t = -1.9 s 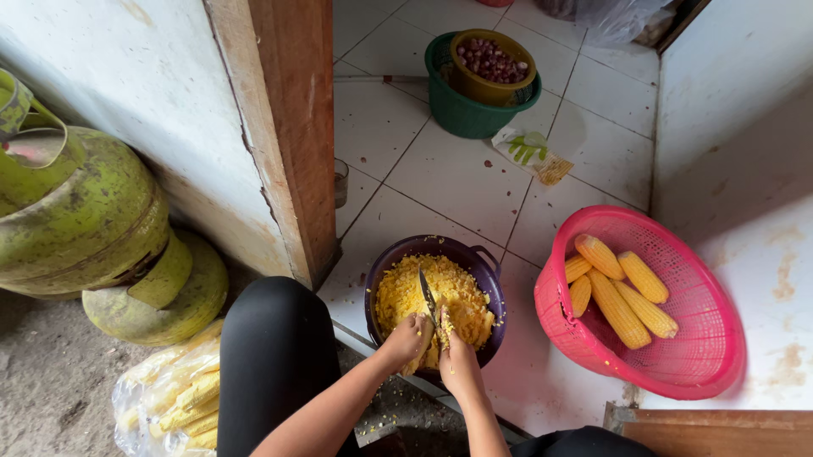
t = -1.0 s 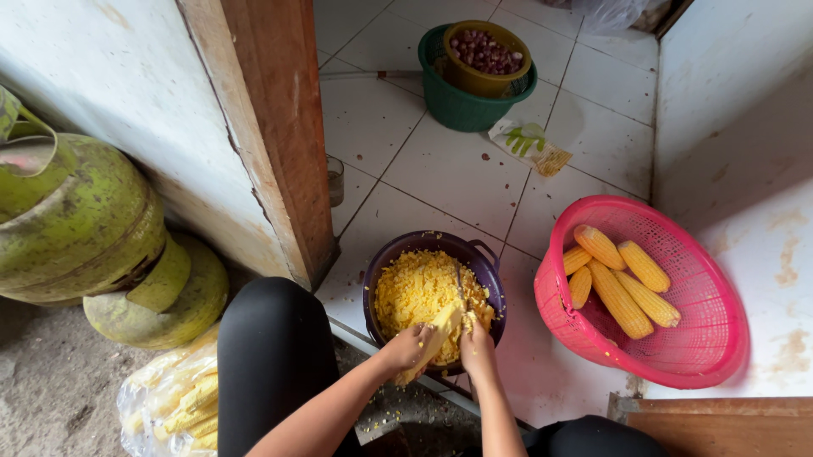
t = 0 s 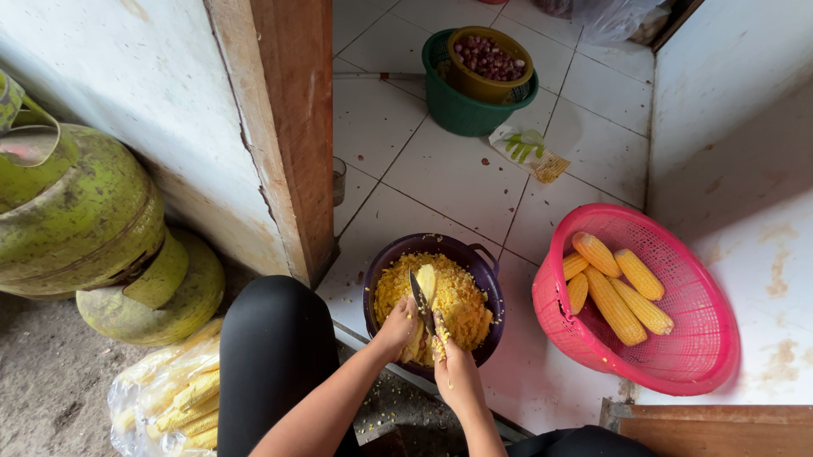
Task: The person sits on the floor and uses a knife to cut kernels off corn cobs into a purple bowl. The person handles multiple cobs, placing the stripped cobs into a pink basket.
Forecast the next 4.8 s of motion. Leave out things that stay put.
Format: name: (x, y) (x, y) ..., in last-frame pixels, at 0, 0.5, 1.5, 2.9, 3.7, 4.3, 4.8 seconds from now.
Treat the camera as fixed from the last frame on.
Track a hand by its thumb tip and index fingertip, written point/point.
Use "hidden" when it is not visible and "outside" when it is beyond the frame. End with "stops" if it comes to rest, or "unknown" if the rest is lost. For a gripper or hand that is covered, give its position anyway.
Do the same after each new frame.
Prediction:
kitchen knife with wooden handle: (427, 317) (436, 309) (445, 310) (449, 334) (472, 329) (480, 330) (491, 321)
pale shaved corn cob: (420, 311) (422, 329) (424, 341) (410, 298) (409, 312) (433, 302) (444, 326)
left hand: (416, 290)/(424, 293) (426, 312)/(426, 319) (428, 322)/(424, 333) (419, 289)/(400, 283) (373, 276)/(402, 281) (394, 274)/(401, 278) (430, 318)/(442, 338)
right hand: (436, 348)/(437, 333) (447, 347)/(445, 336) (447, 332)/(448, 330) (432, 345)/(435, 340) (457, 343)/(455, 319) (464, 329)/(459, 320) (480, 316)/(475, 320)

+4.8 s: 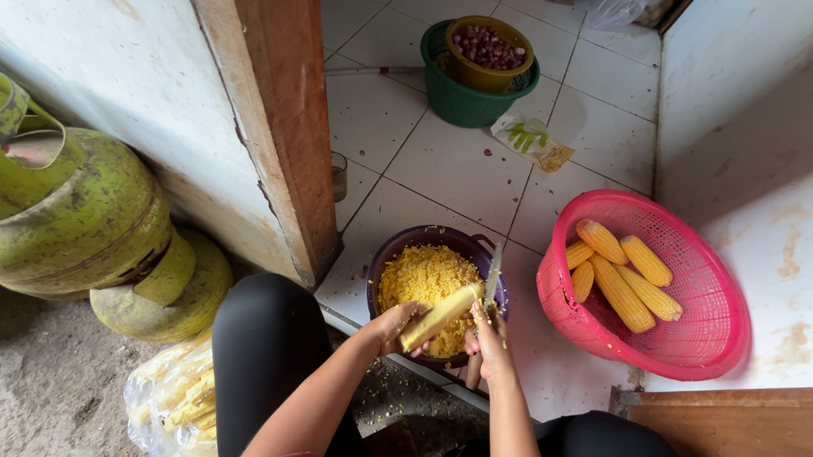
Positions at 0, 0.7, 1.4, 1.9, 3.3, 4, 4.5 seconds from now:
kitchen knife with wooden handle: (486, 308) (418, 325) (418, 315) (451, 314) (436, 304) (441, 315) (419, 312)
pale shaved corn cob: (441, 316) (418, 286) (410, 284) (429, 280) (432, 299) (426, 280) (421, 277)
left hand: (426, 308)/(439, 327) (409, 280)/(422, 289) (409, 290)/(416, 290) (425, 278)/(434, 287) (425, 295)/(433, 302) (420, 275)/(430, 285) (412, 276)/(425, 283)
right hand: (475, 304)/(471, 308) (430, 348)/(430, 340) (427, 344)/(428, 339) (453, 329)/(445, 332) (439, 328)/(435, 338) (442, 337)/(439, 343) (432, 341)/(433, 336)

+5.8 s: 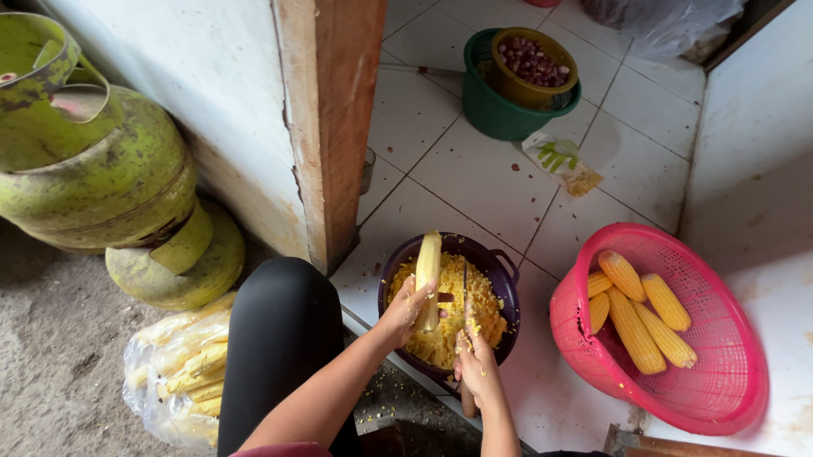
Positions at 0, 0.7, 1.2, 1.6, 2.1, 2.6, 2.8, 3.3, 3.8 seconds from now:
kitchen knife with wooden handle: (466, 324) (469, 312) (440, 300) (445, 294) (448, 290) (481, 289) (470, 291) (428, 326) (428, 316)
pale shaved corn cob: (428, 281) (425, 279) (434, 286) (441, 298) (438, 315) (434, 289) (428, 277) stops
left hand: (431, 282)/(431, 281) (409, 269)/(416, 274) (426, 274)/(440, 281) (432, 290)/(442, 292) (437, 299)/(444, 307) (427, 284)/(436, 280) (415, 267)/(433, 268) (416, 270)/(435, 275) (417, 270)/(435, 282)
right hand: (457, 337)/(464, 317) (469, 315)/(466, 336) (450, 332)/(445, 331) (456, 323)/(456, 321) (455, 315)/(456, 316) (481, 311)/(480, 287) (475, 319)/(469, 326) (442, 352)/(441, 349) (442, 346)/(441, 335)

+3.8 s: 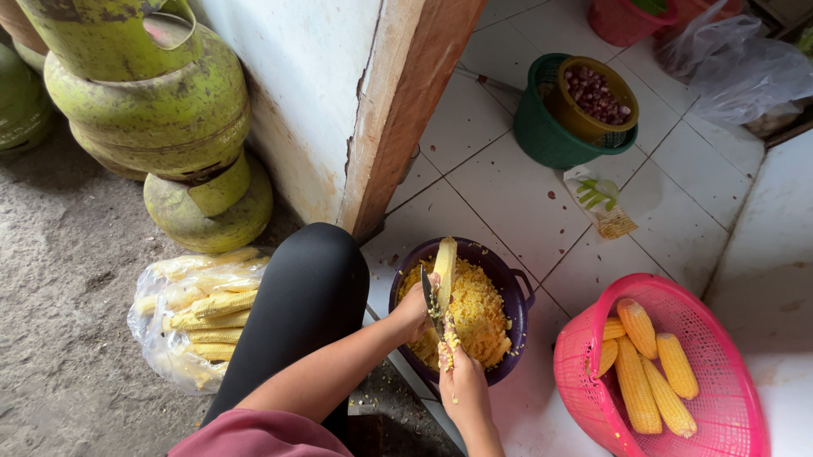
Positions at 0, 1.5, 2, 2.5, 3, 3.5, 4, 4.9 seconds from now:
kitchen knife with wooden handle: (437, 320) (474, 309) (444, 323) (451, 317) (453, 311) (490, 317) (506, 326) (502, 316)
pale shaved corn cob: (443, 282) (455, 325) (450, 291) (450, 308) (449, 318) (437, 303) (454, 302) (460, 301)
left hand: (436, 273)/(449, 289) (452, 316)/(459, 327) (438, 283)/(452, 295) (442, 298)/(451, 321) (441, 312)/(447, 317) (430, 295)/(438, 303) (445, 293)/(458, 304) (457, 297)/(455, 292)
right hand: (444, 353)/(445, 342) (471, 331)/(467, 338) (451, 355)/(451, 349) (455, 354)/(455, 351) (460, 342)/(459, 331) (483, 348)/(482, 333) (477, 341)/(481, 348) (500, 328)/(503, 308)

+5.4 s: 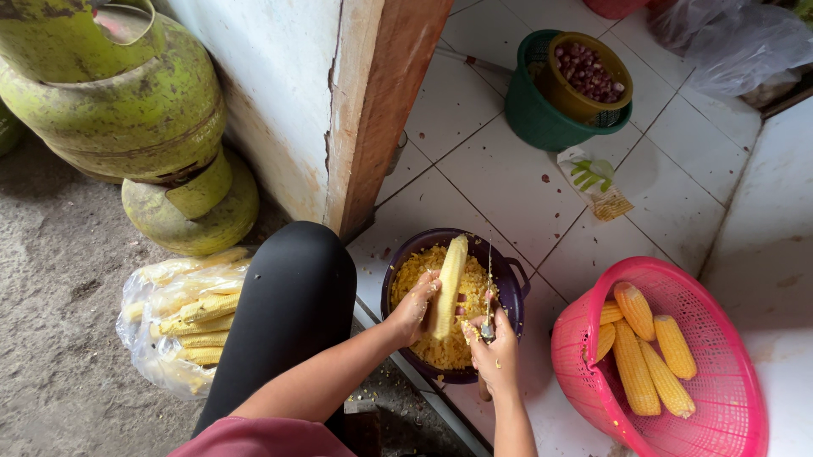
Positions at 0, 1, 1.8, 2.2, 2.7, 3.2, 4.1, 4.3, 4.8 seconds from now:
kitchen knife with wooden handle: (488, 317) (443, 305) (467, 312) (443, 304) (442, 298) (474, 306) (460, 297) (453, 299) (450, 297)
pale shaved corn cob: (448, 287) (444, 290) (443, 297) (441, 295) (442, 305) (443, 304) (451, 292) (451, 287) (449, 298)
left hand: (437, 280)/(451, 274) (432, 280)/(446, 298) (433, 286)/(448, 302) (433, 286)/(449, 301) (432, 294)/(442, 307) (435, 291)/(448, 310) (442, 284)/(452, 284) (443, 285)/(452, 277) (444, 294)/(446, 290)
right hand: (464, 325)/(484, 295) (451, 336)/(453, 306) (470, 317)/(458, 329) (453, 335)/(455, 303) (451, 329)/(454, 303) (474, 315)/(463, 322) (464, 324)/(467, 295) (460, 329)/(463, 302) (461, 332)/(462, 300)

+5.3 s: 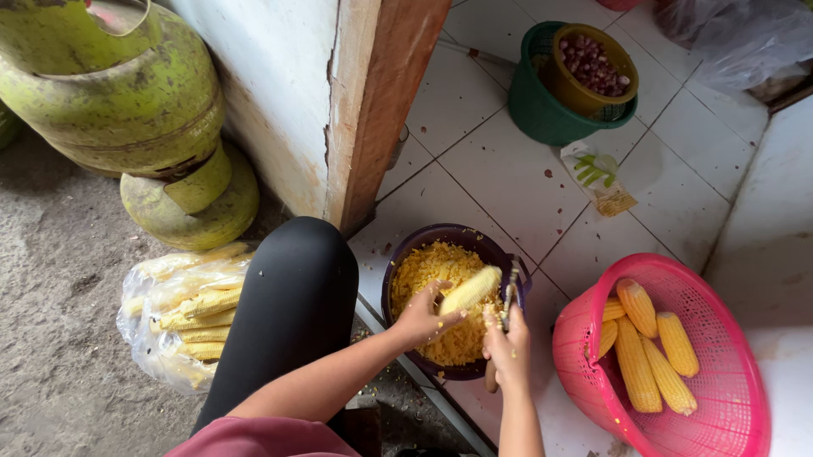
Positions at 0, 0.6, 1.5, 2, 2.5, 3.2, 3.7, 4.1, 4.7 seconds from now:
kitchen knife with wooden handle: (506, 315) (491, 316) (509, 318) (424, 270) (232, 268) (241, 267) (416, 256) (484, 283) (460, 286)
pale shaved corn cob: (465, 294) (450, 276) (458, 268) (264, 249) (216, 296) (216, 286) hidden hidden hidden
left hand: (461, 317)/(447, 288) (456, 300)/(436, 275) (464, 294)/(443, 265) (251, 290)/(250, 252) (214, 318)/(208, 296) (206, 292)/(200, 277) (353, 303)/(351, 273) (449, 294)/(456, 289) (448, 310)/(462, 300)
right hand: (487, 314)/(495, 294) (481, 315)/(475, 326) (493, 334)/(500, 320) (398, 295)/(399, 250) (215, 299)/(203, 257) (218, 301)/(213, 264) (396, 254)/(425, 218) (460, 290)/(495, 261) (469, 303)/(475, 282)

